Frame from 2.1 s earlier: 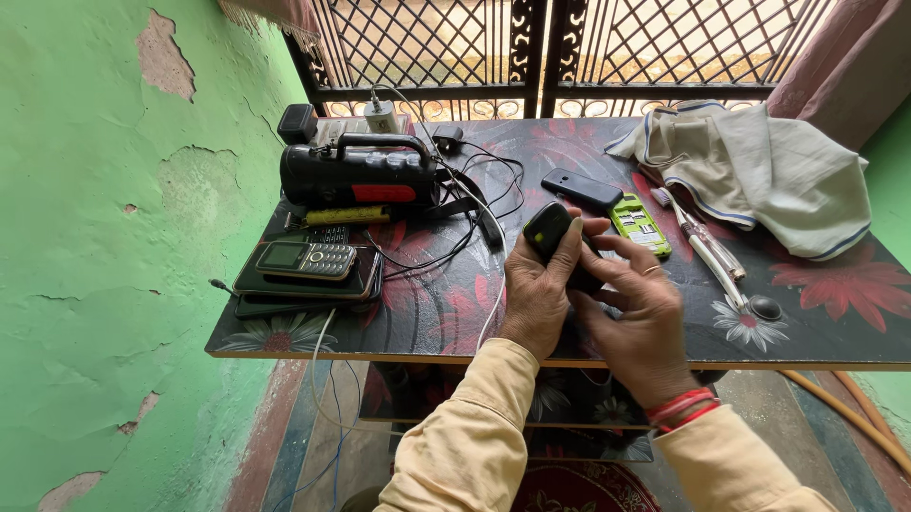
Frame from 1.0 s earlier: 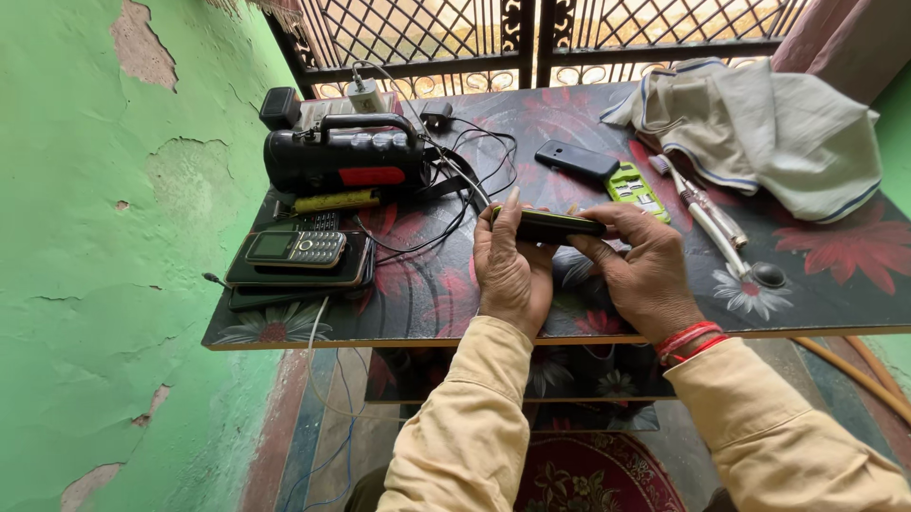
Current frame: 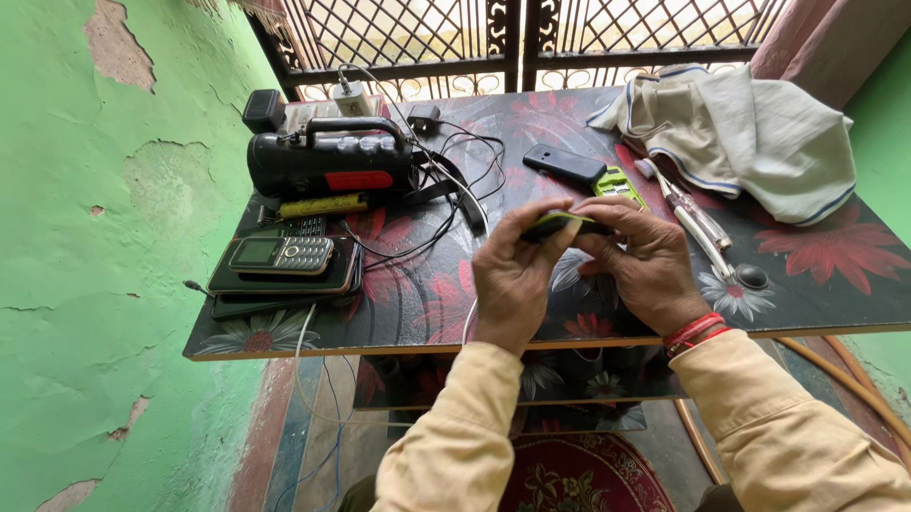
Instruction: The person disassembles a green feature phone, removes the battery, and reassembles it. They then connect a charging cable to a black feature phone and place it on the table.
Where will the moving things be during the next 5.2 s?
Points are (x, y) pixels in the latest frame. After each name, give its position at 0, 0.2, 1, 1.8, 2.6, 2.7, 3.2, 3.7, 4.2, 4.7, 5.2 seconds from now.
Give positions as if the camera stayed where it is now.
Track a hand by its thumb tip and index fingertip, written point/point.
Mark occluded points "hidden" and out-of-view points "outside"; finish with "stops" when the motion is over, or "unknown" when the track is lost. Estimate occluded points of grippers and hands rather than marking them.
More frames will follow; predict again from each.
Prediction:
black feature phone with green trim: (564, 225) (573, 226) (589, 212) (577, 220) (569, 238) (570, 239) (569, 244) stops
left hand: (574, 230)/(561, 199) (580, 242)/(576, 202) (605, 234)/(591, 191) (599, 222)/(581, 192) (554, 231)/(541, 223) (552, 230)/(541, 224) (552, 233)/(542, 229) (551, 243)/(549, 234) stops
right hand: (580, 240)/(575, 213) (595, 238)/(587, 210) (608, 228)/(585, 209) (597, 231)/(580, 209) (576, 244)/(572, 222) (572, 245)/(573, 224) (572, 246)/(577, 226) (564, 256)/(566, 232) (576, 250)/(579, 235) (573, 253)/(574, 233) (582, 248)/(583, 231)

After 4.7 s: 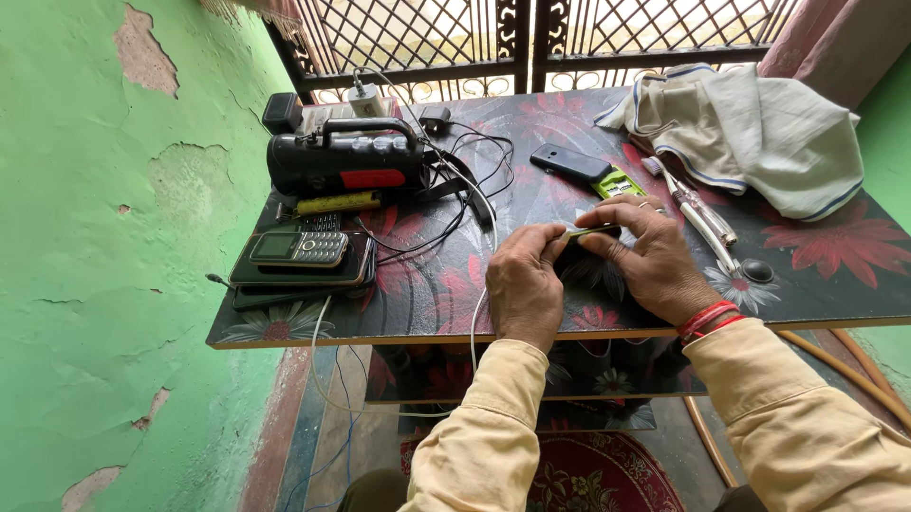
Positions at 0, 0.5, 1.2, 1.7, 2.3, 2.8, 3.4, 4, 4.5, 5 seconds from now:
right hand: (580, 245)/(581, 225) (589, 240)/(590, 223) (591, 237)/(587, 218) (586, 241)/(585, 226) (593, 237)/(591, 221) (600, 234)/(599, 216) (607, 229)/(604, 212) (602, 232)/(603, 212) (616, 226)/(613, 207) (610, 230)/(611, 203)

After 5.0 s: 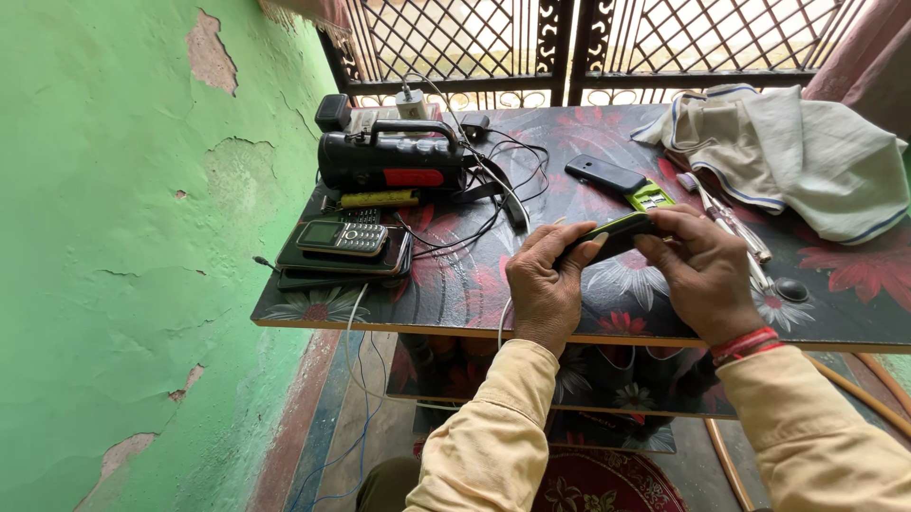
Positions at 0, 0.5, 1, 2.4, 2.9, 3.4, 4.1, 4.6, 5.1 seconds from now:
left hand: (601, 242)/(594, 222) (599, 247)/(594, 225) (604, 253)/(600, 231) (593, 237)/(586, 223) (587, 235)/(580, 226) (591, 238)/(581, 218) (583, 235)/(580, 222) stops
right hand: (639, 242)/(641, 216) (638, 245)/(636, 221) (630, 242)/(631, 224) (644, 227)/(644, 221) (631, 236)/(631, 228) (616, 245)/(615, 222) stops

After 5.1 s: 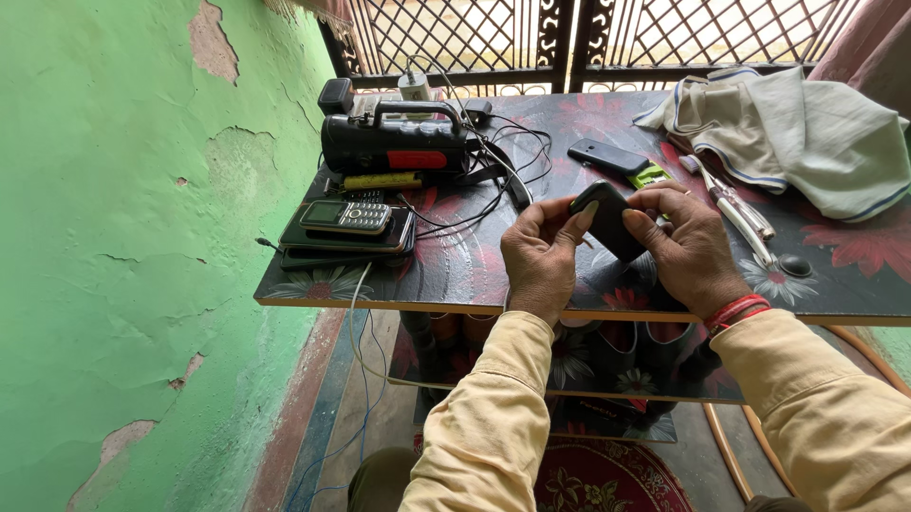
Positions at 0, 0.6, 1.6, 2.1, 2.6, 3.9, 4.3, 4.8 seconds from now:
black feature phone with green trim: (612, 220) (619, 217) (617, 228) (615, 227) (622, 228) (622, 242) (615, 251) (604, 259)
left hand: (591, 212)/(584, 201) (604, 222)/(593, 198) (614, 228)/(608, 216) (617, 231)/(610, 215) (621, 235)/(611, 211) (600, 244)/(596, 232) (579, 243)/(598, 225) (583, 241)/(582, 221)
right hand: (625, 219)/(625, 208) (635, 215)/(632, 206) (623, 237)/(630, 202) (629, 227)/(634, 202) (642, 221)/(637, 205) (656, 251)/(660, 224) (656, 264)/(646, 242) (640, 288)/(616, 255)

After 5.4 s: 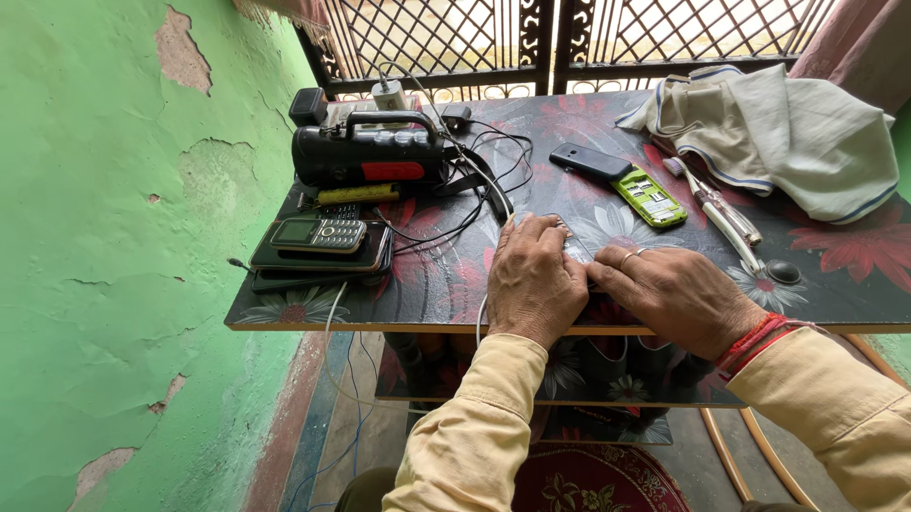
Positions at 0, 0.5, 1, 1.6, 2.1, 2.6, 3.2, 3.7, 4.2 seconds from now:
black feature phone with green trim: (584, 267) (591, 236) (592, 233) (583, 227) (580, 230) (582, 229) stops
left hand: (564, 256)/(564, 234) (603, 275)/(564, 207) (583, 246)/(571, 229) (567, 238)/(556, 231) (566, 239)/(555, 231) (570, 245)/(558, 231) stops
right hand: (619, 296)/(589, 263) (623, 242)/(617, 220) (640, 216)/(628, 203) (628, 206)/(614, 195) (618, 209)/(610, 197) (606, 205)/(590, 199) (604, 212)/(592, 208) stops

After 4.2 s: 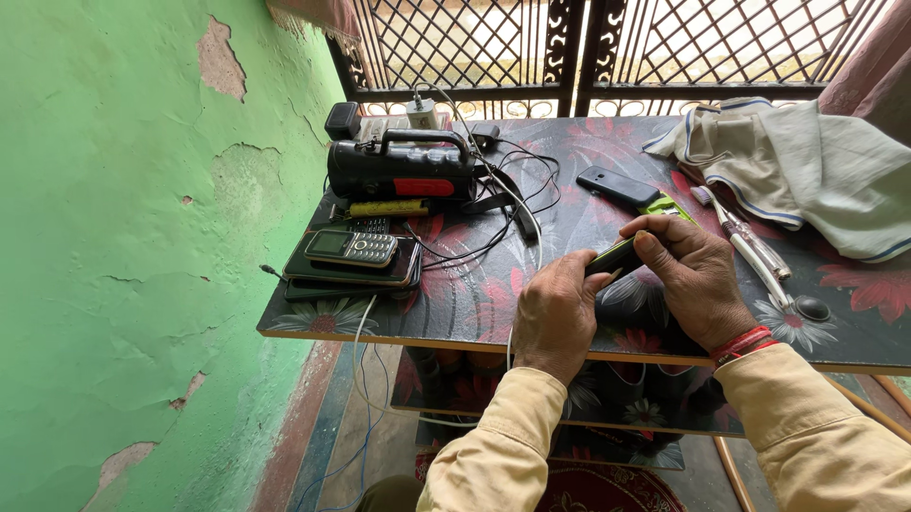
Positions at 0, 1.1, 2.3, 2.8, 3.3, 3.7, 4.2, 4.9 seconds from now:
black feature phone with green trim: (615, 260) (617, 254) (646, 209) (611, 214) (632, 219) (639, 222) (617, 246) (624, 243)
left hand: (608, 270)/(593, 254) (598, 264)/(585, 247) (667, 230)/(638, 181) (637, 212)/(591, 183) (669, 228)/(620, 188) (676, 235)/(623, 200) (617, 245)/(614, 221) (627, 247)/(617, 221)
right hand: (638, 240)/(626, 233) (658, 225)/(642, 220) (665, 212)/(646, 218) (621, 252)/(622, 204) (645, 235)/(643, 205) (649, 237)/(648, 209) (612, 265)/(617, 234) (650, 245)/(639, 222)

